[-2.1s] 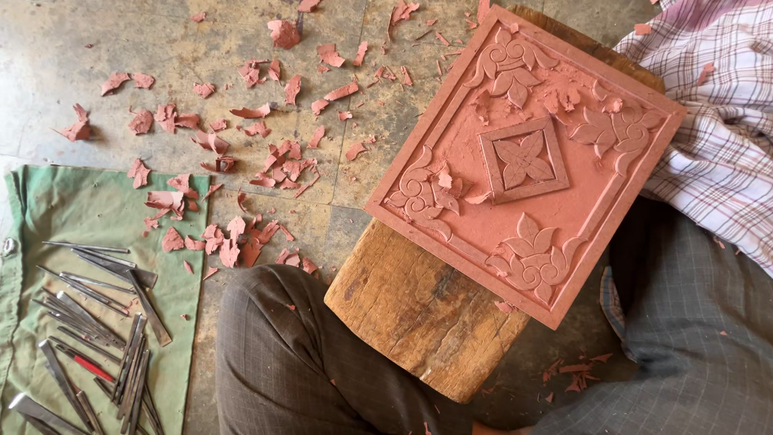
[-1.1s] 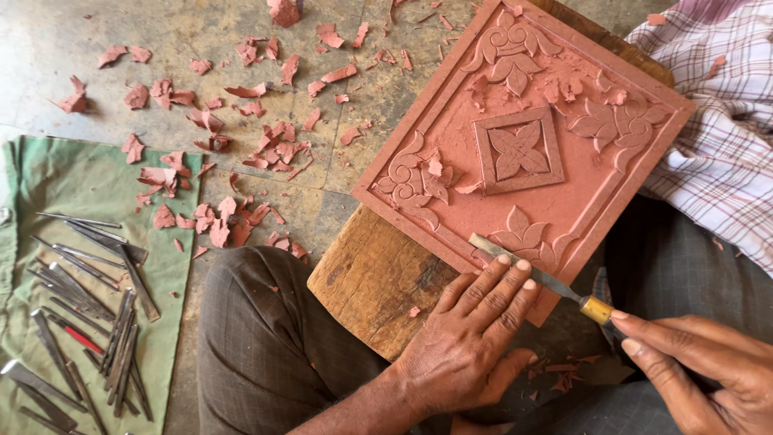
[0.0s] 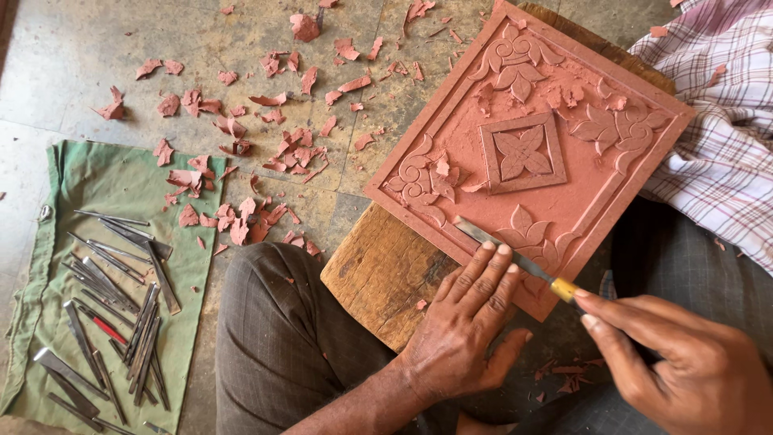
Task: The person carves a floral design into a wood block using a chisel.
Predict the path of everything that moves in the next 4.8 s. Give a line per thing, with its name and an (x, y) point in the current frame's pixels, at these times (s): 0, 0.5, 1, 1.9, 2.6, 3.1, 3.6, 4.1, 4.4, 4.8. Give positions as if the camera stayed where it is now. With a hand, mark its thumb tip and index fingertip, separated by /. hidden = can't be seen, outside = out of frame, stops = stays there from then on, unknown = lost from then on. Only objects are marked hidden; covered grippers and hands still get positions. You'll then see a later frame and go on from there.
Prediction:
chisel with black handle and brass ferrule: (553, 283) (567, 311) (548, 326) (586, 305) (538, 305) (531, 299) (528, 299) (531, 285) (559, 316) (526, 300)
left hand: (523, 337)/(512, 268) (513, 337)/(512, 281) (508, 328)/(507, 281) (500, 279)/(476, 208) (511, 248)/(381, 160) (506, 243)/(383, 161) (505, 241)/(381, 162) (501, 225)/(382, 159) (456, 156)/(333, 119) (500, 239)/(379, 157)
right hand: (592, 325)/(586, 297) (616, 360)/(612, 329) (572, 372)/(576, 341) (600, 366)/(606, 332) (552, 370)/(562, 341) (541, 357)/(551, 331) (535, 356)/(546, 326) (547, 347)/(556, 321) (576, 377)/(583, 354) (535, 360)/(550, 332)

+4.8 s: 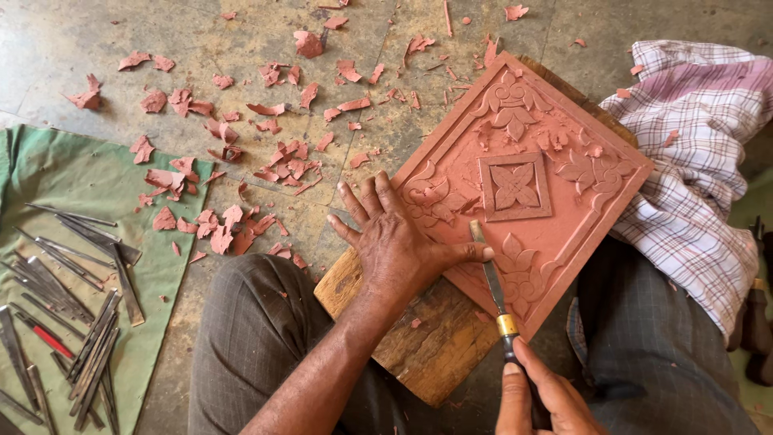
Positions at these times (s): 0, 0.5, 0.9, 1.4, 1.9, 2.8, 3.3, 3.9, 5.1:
chisel with black handle and brass ferrule: (504, 314) (498, 301) (499, 289) (506, 300) (502, 287) (512, 309) (508, 305) (515, 286) (503, 312)
left hand: (487, 258)/(379, 176) (485, 246)/(382, 180) (485, 244)/(377, 177) (488, 246)/(377, 177) (486, 236)/(375, 180) (485, 247)/(384, 173) (483, 250)/(384, 170) (480, 237)/(381, 170) (481, 253)/(376, 185)
right hand: (511, 369)/(524, 343) (499, 352)/(508, 331) (508, 336)/(518, 313) (513, 349)/(520, 328) (511, 332)/(519, 311) (521, 365)/(529, 339) (519, 361)/(529, 333) (540, 332)/(540, 306) (519, 365)/(524, 341)

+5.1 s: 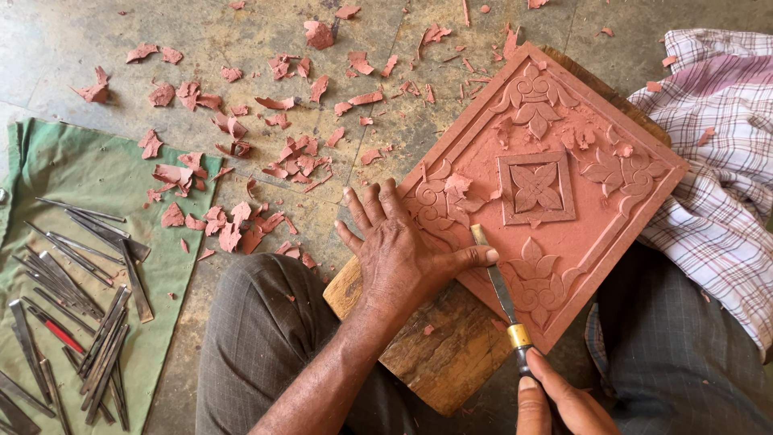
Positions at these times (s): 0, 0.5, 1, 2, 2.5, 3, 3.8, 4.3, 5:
chisel with black handle and brass ferrule: (513, 324) (508, 319) (507, 314) (526, 323) (523, 319) (519, 297) (530, 315) (542, 291) (562, 269)
left hand: (493, 263)/(381, 186) (490, 258)/(378, 187) (488, 256)/(379, 187) (504, 261)/(389, 175) (502, 261)/(388, 177) (502, 238)/(383, 173) (502, 255)/(389, 175) (500, 238)/(387, 176) (501, 239)/(385, 166)
right hand: (529, 382)/(535, 357) (519, 375)/(528, 350) (518, 377)/(531, 346) (530, 382)/(541, 355) (531, 375)/(544, 352) (527, 341)/(537, 318) (544, 372)/(553, 344) (569, 345)/(569, 315) (613, 324)/(609, 288)

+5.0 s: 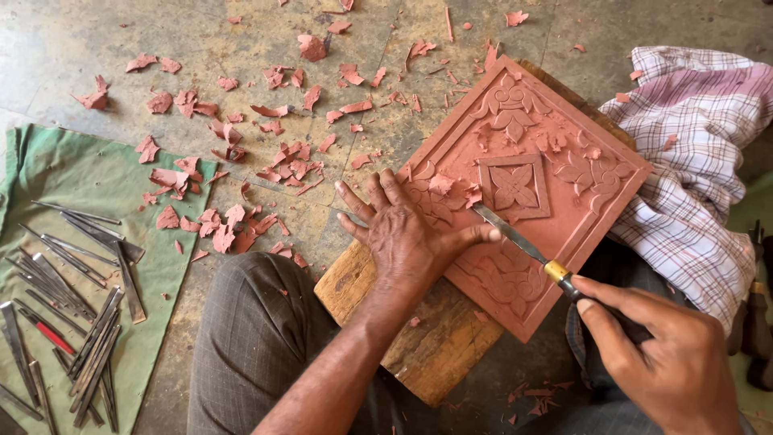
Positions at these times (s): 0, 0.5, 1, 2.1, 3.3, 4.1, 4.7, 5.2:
chisel with black handle and brass ferrule: (547, 263) (531, 297) (543, 268) (529, 318) (559, 299) (514, 301) (511, 261) (532, 308)
left hand: (492, 239)/(384, 172) (492, 251)/(388, 176) (492, 238)/(386, 173) (501, 329)/(498, 263) (484, 274)/(467, 207) (506, 247)/(394, 170) (500, 224)/(398, 171) (438, 160)/(393, 141)
right hand: (593, 312)/(590, 280) (557, 348)/(561, 322) (587, 319)/(584, 290) (551, 374)/(555, 346) (573, 358)/(579, 333) (524, 359)/(533, 328) (521, 319)/(528, 295) (558, 361)/(562, 333)

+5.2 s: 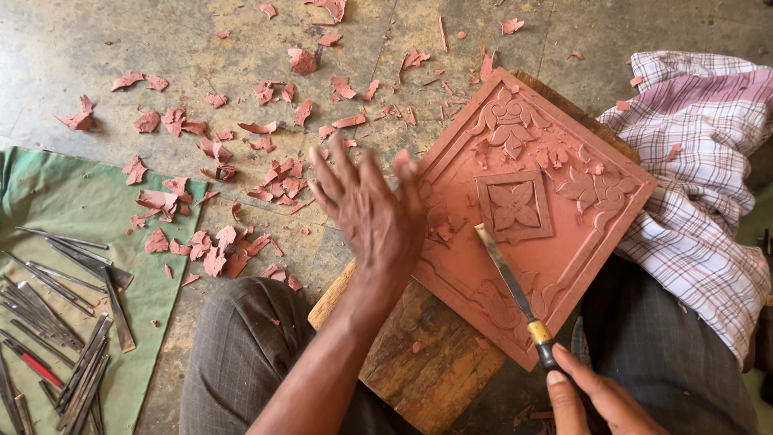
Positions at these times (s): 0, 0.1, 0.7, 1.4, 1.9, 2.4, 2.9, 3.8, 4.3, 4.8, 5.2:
red carved wood block: (515, 208) (515, 208) (511, 208) (501, 204) (505, 203) (509, 208) (514, 208) (513, 205) (495, 229) (490, 241) (492, 240)
chisel with black handle and brass ferrule: (533, 321) (536, 314) (537, 303) (508, 285) (515, 292) (503, 273) (510, 275) (563, 320) (532, 346) (496, 386) (501, 404)
left hand: (430, 174)/(384, 156) (459, 209)/(362, 163) (495, 257)/(435, 217) (477, 237)/(399, 202) (485, 250)/(407, 204) (481, 235)/(407, 202) (485, 234)/(381, 193) (420, 240)/(380, 226) (448, 333)/(409, 314) (446, 317)/(398, 247) (456, 324)/(404, 243)
right hand: (561, 377)/(565, 347) (565, 370)/(571, 338) (569, 358)/(571, 328) (531, 325)/(534, 301) (537, 342)/(540, 317) (526, 317)/(530, 295) (530, 315)/(535, 292) (579, 387)/(589, 350) (544, 412)/(556, 379) outside/(519, 419) outside

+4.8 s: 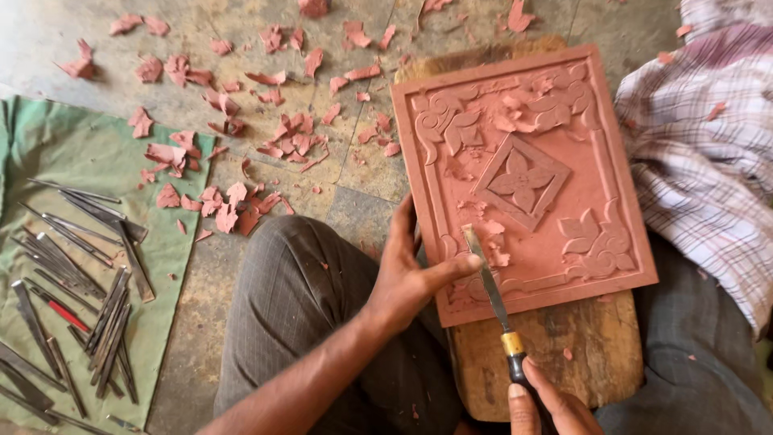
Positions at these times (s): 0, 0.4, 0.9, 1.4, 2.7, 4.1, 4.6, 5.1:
chisel with black handle and brass ferrule: (508, 332) (511, 350) (508, 334) (511, 338) (508, 324) (524, 328) (512, 285) (536, 327)
left hand: (471, 262)/(419, 192) (482, 269)/(426, 187) (477, 257)/(423, 189) (479, 265)/(417, 185) (482, 255)/(423, 187) (497, 258)/(430, 179) (483, 235)/(424, 175) (433, 161)/(369, 143)
right hand: (521, 385)/(531, 363) (527, 406)/(535, 387) (516, 390)/(527, 368) (524, 387)/(534, 362) (514, 382)/(527, 357) (532, 384)/(543, 362) (522, 337)/(534, 310) (549, 394)/(548, 366)

